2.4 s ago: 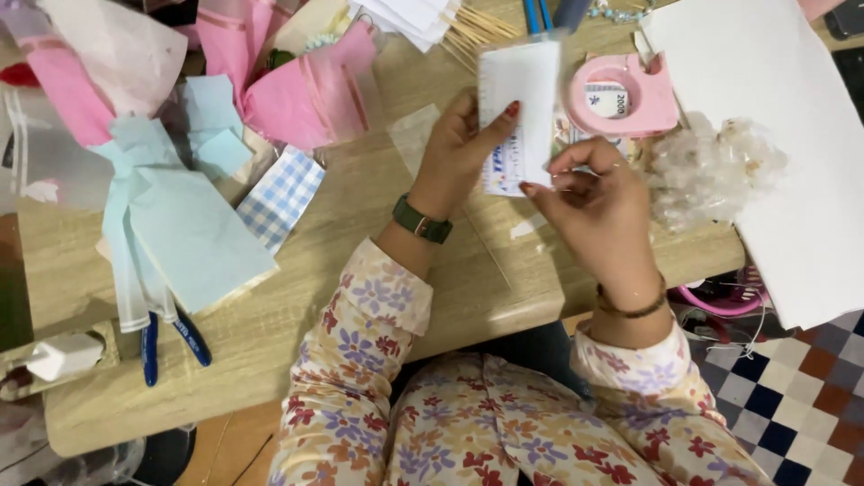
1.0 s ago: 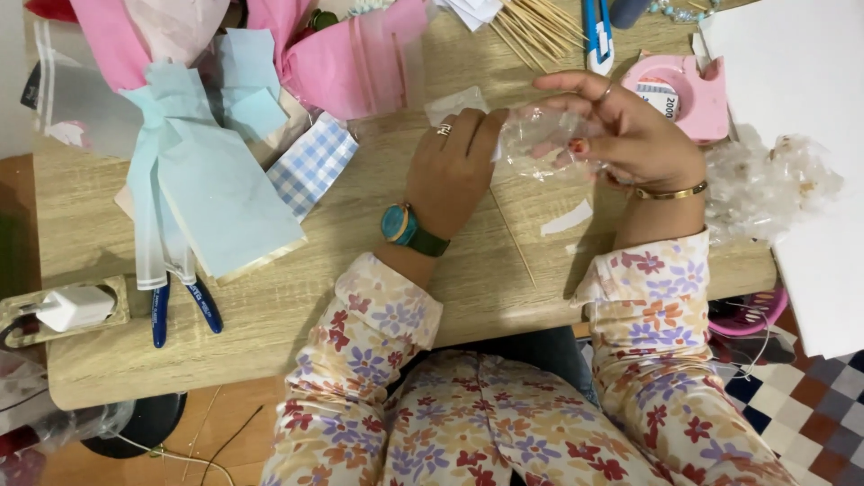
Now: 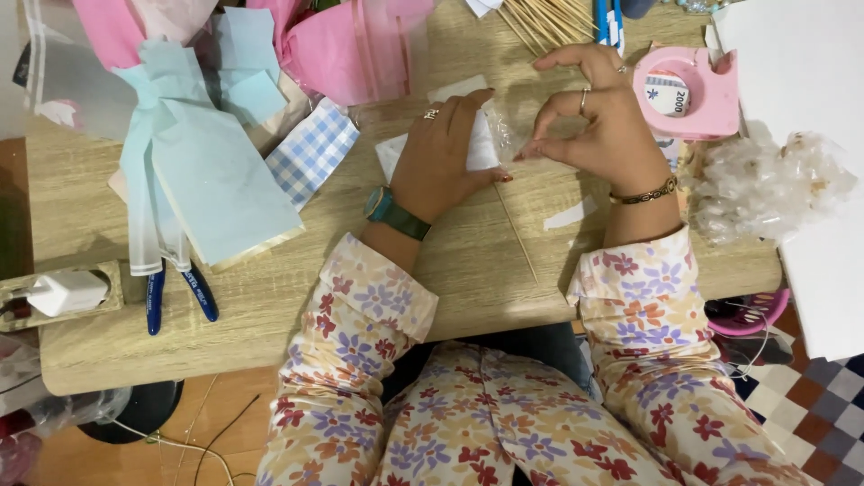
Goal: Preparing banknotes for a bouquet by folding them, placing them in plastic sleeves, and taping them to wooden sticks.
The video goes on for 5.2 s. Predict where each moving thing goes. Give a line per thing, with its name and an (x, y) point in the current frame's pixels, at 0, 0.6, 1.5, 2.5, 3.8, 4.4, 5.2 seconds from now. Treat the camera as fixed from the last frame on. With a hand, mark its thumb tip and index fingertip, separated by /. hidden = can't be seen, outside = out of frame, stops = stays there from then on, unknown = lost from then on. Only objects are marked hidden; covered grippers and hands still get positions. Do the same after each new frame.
clear plastic bag of white paper slips: (466, 146) (470, 144) (470, 143) (473, 145) (432, 154) (444, 125) (506, 164)
white paper slip: hidden hidden hidden hidden (507, 121) (572, 37) (564, 157)
left hand: (509, 180)/(489, 96) (504, 173)/(492, 97) (511, 166)/(489, 87) (507, 171)/(496, 98) (507, 168)/(486, 94) (485, 132)/(427, 102) (485, 122)/(492, 111)
right hand: (517, 150)/(539, 139) (504, 151)/(496, 142) (500, 140)/(490, 151) (489, 148)/(501, 142) (526, 96)/(533, 89) (613, 32)/(624, 6) (544, 75)/(529, 75)

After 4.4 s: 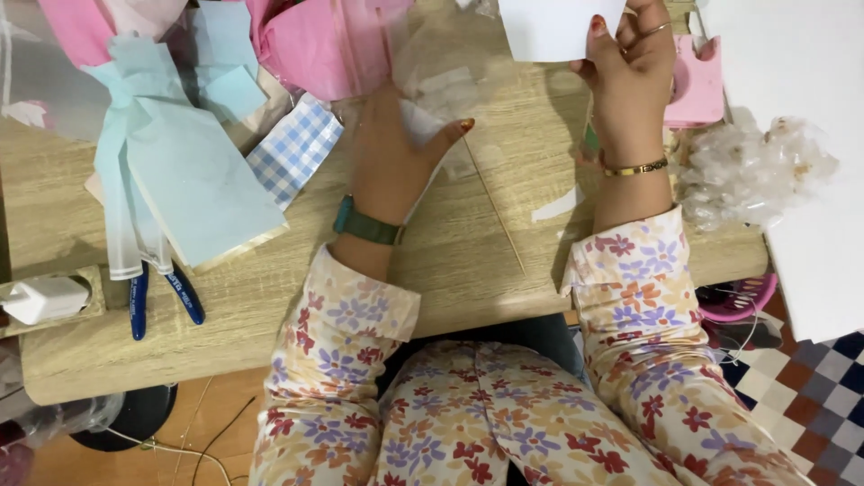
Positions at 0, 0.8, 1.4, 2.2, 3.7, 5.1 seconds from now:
clear plastic bag of white paper slips: (429, 119) (493, 157) (494, 177) (480, 198) (638, 77) (696, 8)
white paper slip: (556, 27) (551, 149) (551, 134) (547, 188) hidden (517, 47)
left hand: (471, 125)/(412, 96) (470, 115)/(477, 103) (485, 134)/(485, 116) (480, 110)/(473, 90) outside (454, 93)/(437, 81)
right hand: (597, 21)/outside (529, 66)/(514, 67) (553, 43)/(514, 48) (479, 139)/(469, 102) (641, 117)/(640, 86) (527, 46)/(533, 36)

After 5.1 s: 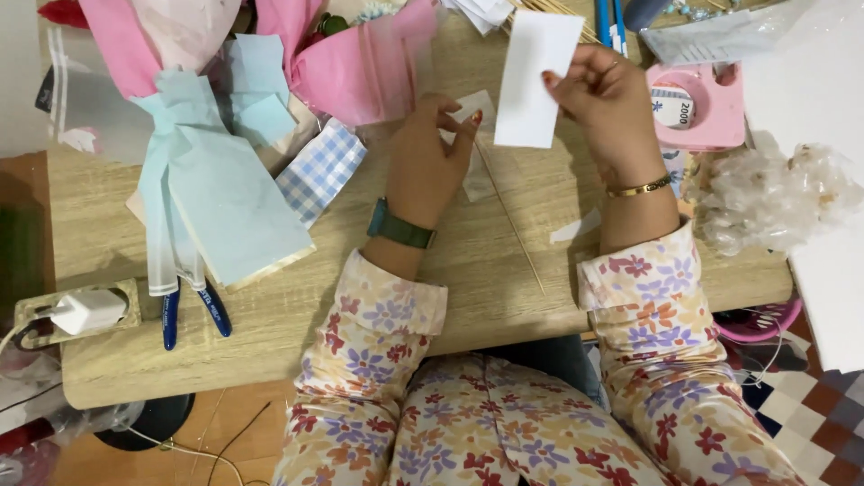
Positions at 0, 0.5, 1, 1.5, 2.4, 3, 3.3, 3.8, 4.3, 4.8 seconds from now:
white paper slip: (536, 78) (544, 72) (554, 69) (540, 118) (586, 94) (565, 61) (525, 63) (513, 68) (505, 77) (491, 104)
clear plastic sleeve on a wooden stick: (474, 146) (482, 152) (510, 186) (502, 181) (507, 185) (512, 198) (507, 196) (498, 199) stops
left hand: (474, 122)/(457, 110) (472, 150)/(471, 142) (461, 115)/(468, 116) (468, 109)/(457, 91) (488, 137)/(486, 93) (505, 144)/(497, 107) (506, 141)/(498, 117) (493, 137)/(494, 106) (496, 138)/(488, 101) (490, 130)/(484, 94)
right hand: (545, 78)/(552, 68) (570, 55)/(565, 64) (575, 72)/(578, 47) (559, 100)/(557, 102) (656, 37)/(547, 69) (567, 48)/(583, 47) (532, 48)/(540, 39) (514, 63)/(536, 55) (507, 68)/(525, 60) (491, 92)/(518, 113)

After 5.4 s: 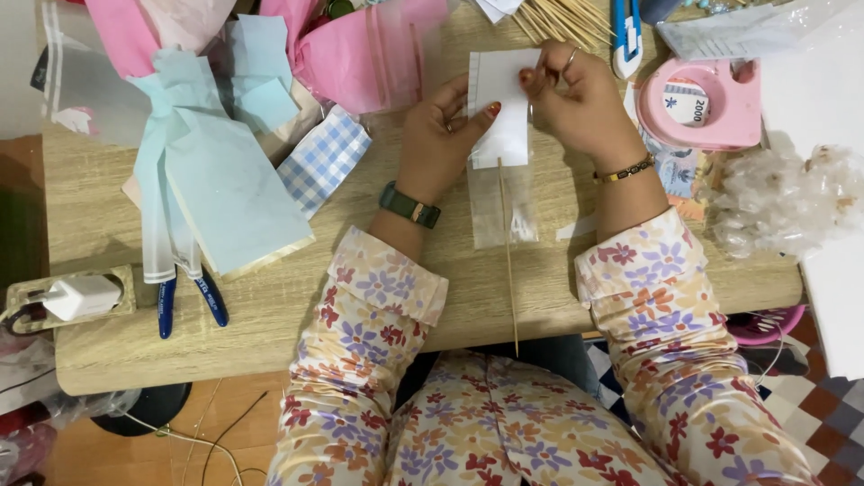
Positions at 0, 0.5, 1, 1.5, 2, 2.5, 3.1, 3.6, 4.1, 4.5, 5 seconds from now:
white paper slip: (499, 108) (498, 129) (504, 152) (498, 178) (501, 192) (510, 180) (517, 168) (516, 169) (513, 168) (507, 160) (510, 150)
clear plastic sleeve on a wooden stick: (502, 189) (500, 190) (507, 193) (502, 190) (505, 192) (514, 180) (523, 167) (521, 169) (517, 168) (512, 160) (516, 150)
left hand: (498, 111)/(488, 73) (483, 92)/(495, 79) (486, 100)/(498, 79) (487, 102)/(496, 77) (490, 108)/(497, 77) (498, 125)/(435, 37) (483, 118)/(500, 104) (469, 108)/(495, 117) (501, 129)/(493, 114) (497, 135)/(495, 93) (494, 138)/(493, 95)
right hand: (529, 67)/(553, 91) (520, 85)/(501, 76) (509, 107)/(505, 96) (498, 142)/(508, 124) (500, 133)/(499, 121) (518, 120)/(518, 72) (538, 98)/(532, 91) (561, 94)/(534, 94) (513, 109)/(524, 99) (514, 136)/(504, 84) (516, 130)/(511, 92)

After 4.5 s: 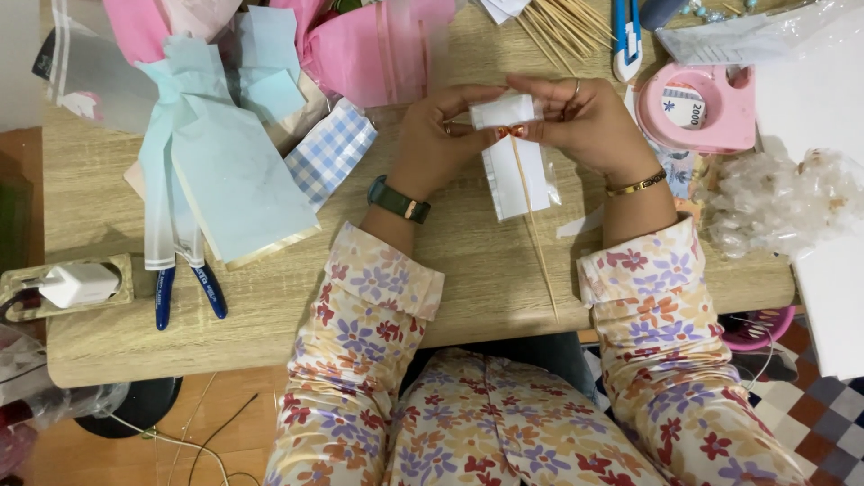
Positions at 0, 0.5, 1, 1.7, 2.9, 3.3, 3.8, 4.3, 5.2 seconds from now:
white paper slip: (510, 157) (514, 147) (515, 134) outside hidden hidden hidden hidden hidden
clear plastic sleeve on a wooden stick: (516, 157) (519, 147) (520, 134) outside hidden hidden hidden hidden hidden
bunch of sleeved white papers on wooden sticks: (528, 9) (528, 9) (528, 9) (528, 9) outside outside (524, 24) stops
left hand: (501, 131)/(500, 90) (498, 134)/(498, 92) (524, 132)/(516, 115) (475, 102)/(472, 73) (508, 114)/(507, 94) (513, 117)/(511, 103) (534, 98)/(514, 75) (528, 93)/(515, 62) (600, 137)/(592, 112)
right hand: (518, 133)/(509, 81) (519, 127)/(515, 90) (524, 104)/(533, 45) (583, 81)/(559, 70) (526, 43)/(551, 11) (530, 44)/(561, 41) (528, 116)/(557, 89) (532, 113)/(540, 107) (696, 59)/(684, 56)

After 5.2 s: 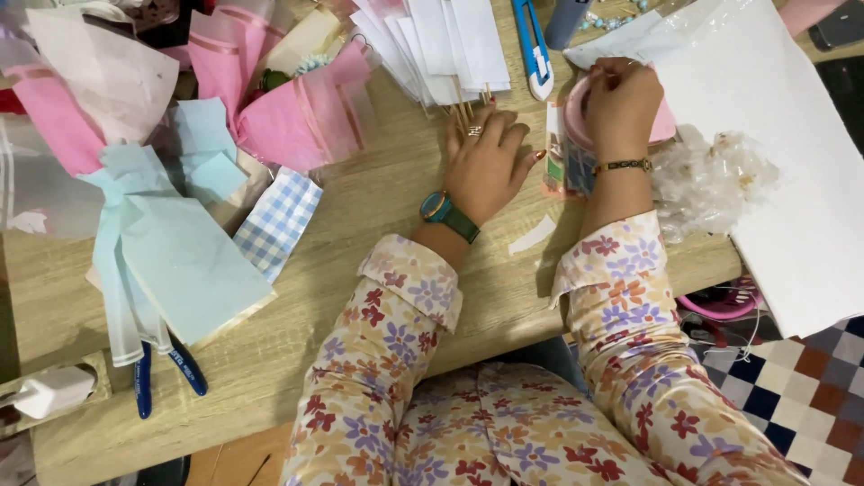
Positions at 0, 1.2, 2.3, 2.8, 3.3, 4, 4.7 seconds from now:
clear plastic bag of white paper slips: (635, 43) (398, 217) stops
stack of banknotes: (572, 159) (582, 167) (599, 132) (585, 124) (575, 142) (583, 137) (508, 162)
pink tape dispenser: (618, 111) (618, 111) (676, 54) stops
left hand: (533, 155)/(522, 134) (544, 193)/(529, 157) (580, 126)/(571, 132) (566, 135)/(541, 103) (556, 133)/(537, 113) (578, 130)/(546, 87) (503, 161)/(445, 115)
right hand: (605, 71)/(595, 69) (589, 170)/(592, 160) (627, 111)/(646, 75) (568, 124)/(638, 98) (575, 147)/(625, 100) (577, 150)/(617, 107) (518, 176)/(535, 102)

